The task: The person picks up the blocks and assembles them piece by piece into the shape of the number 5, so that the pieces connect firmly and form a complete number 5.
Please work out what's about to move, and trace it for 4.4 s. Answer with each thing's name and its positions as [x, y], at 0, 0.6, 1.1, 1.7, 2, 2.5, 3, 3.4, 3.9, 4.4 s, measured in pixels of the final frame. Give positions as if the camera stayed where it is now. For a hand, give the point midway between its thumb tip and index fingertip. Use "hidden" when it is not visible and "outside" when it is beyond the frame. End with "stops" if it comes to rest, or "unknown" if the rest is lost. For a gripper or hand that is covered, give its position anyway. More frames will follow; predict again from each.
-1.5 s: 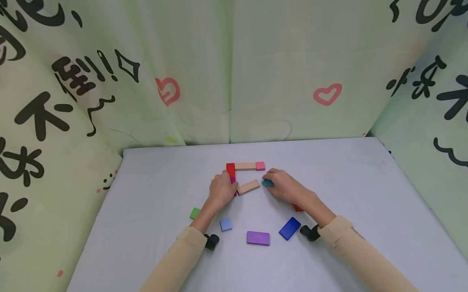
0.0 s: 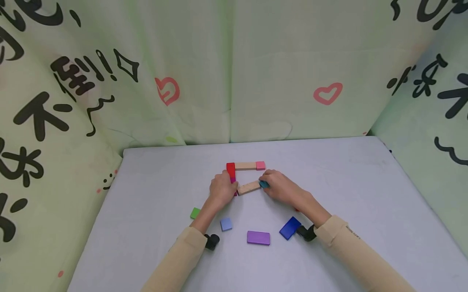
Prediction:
red rectangular block: [298, 207] [298, 207] [298, 207] [298, 207] [298, 207] [298, 207] [298, 199] stops
right hand: [267, 184] [267, 187] [268, 187] [273, 185] [280, 184] [297, 189] [304, 196] stops

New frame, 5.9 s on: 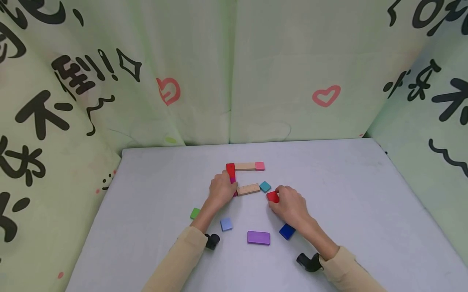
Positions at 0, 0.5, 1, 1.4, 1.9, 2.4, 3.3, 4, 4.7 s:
right hand: [278, 197] [275, 196] [275, 195] [275, 195] [283, 198] [282, 209] [293, 225] [291, 230] [287, 230]

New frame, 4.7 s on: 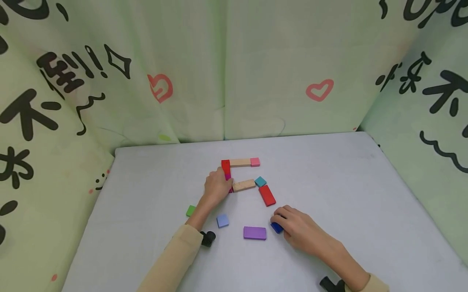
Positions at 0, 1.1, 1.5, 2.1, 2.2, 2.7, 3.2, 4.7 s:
dark blue rectangular block: [277, 226] [265, 221] stops
left hand: [235, 178] [235, 178] [235, 178] [235, 177] [235, 177] [235, 178] [234, 178] [256, 212]
right hand: [283, 224] [271, 219] stops

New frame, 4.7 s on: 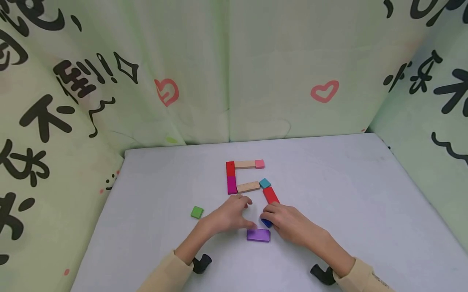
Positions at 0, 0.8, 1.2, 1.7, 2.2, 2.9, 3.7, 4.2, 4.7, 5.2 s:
purple rectangular block: [258, 235] [260, 235] [260, 235] [256, 229] [256, 226] stops
left hand: [260, 214] [268, 234] [266, 234] [262, 228] [261, 225] [261, 225] [245, 217] [237, 219] stops

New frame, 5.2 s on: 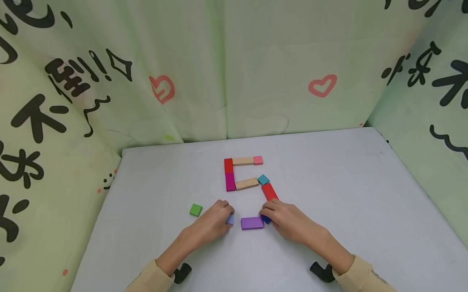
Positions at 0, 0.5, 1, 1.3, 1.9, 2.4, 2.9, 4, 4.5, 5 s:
left hand: [239, 218] [242, 221] [244, 222] [245, 222] [245, 223] [244, 222] [241, 218] [209, 210] stops

